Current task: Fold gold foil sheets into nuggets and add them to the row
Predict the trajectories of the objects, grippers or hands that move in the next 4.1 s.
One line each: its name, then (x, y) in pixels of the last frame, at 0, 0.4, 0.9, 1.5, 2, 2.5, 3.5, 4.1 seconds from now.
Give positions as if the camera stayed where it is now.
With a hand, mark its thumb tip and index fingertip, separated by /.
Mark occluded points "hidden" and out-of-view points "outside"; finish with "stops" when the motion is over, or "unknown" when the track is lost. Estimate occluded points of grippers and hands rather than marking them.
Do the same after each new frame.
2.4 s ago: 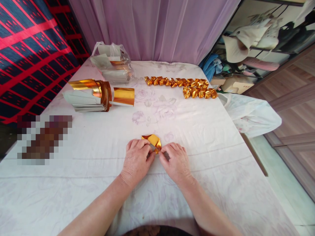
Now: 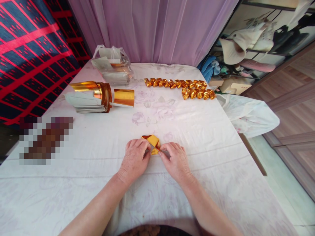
left hand: (147, 152)/(150, 152) (135, 145)/(141, 142) (138, 146)/(142, 138) (139, 145)/(143, 144) (141, 147)/(143, 146) (142, 147)/(144, 147) (142, 144)/(139, 146) (142, 141)/(138, 146)
right hand: (161, 151)/(160, 151) (161, 151)/(157, 149) (160, 151)/(158, 148) (159, 153)/(157, 149) (160, 151)/(156, 146) (161, 149)/(156, 148) (160, 146)/(159, 148) (159, 142)/(160, 146)

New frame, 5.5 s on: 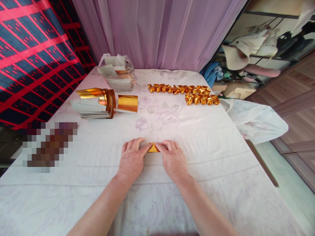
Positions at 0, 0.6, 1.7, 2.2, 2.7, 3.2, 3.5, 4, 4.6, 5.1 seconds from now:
left hand: (140, 152)/(151, 144) (138, 151)/(147, 146) (137, 152)/(147, 146) (148, 160)/(158, 151) (149, 169)/(151, 153) (146, 166)/(149, 152) (145, 166)/(149, 152) (149, 164)/(150, 151) (157, 158)/(157, 147) (155, 156)/(156, 147)
right hand: (164, 150)/(154, 144) (165, 152)/(157, 146) (165, 160)/(160, 152) (164, 160)/(158, 151) (165, 159)/(159, 151) (157, 155)/(148, 148) (152, 156)/(149, 147) (159, 158)/(157, 145) (162, 165)/(159, 151) (160, 163)/(158, 150)

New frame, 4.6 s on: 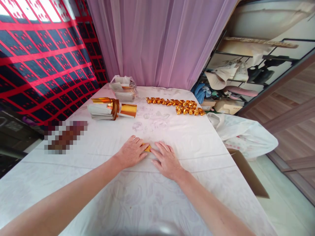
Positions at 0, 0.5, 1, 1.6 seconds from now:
left hand: (147, 154)/(148, 145) (145, 152)/(147, 145) (146, 150)/(147, 146) (139, 147)/(140, 148)
right hand: (151, 160)/(150, 149) (150, 158)/(149, 148) (151, 154)/(150, 151) (154, 147)/(152, 148)

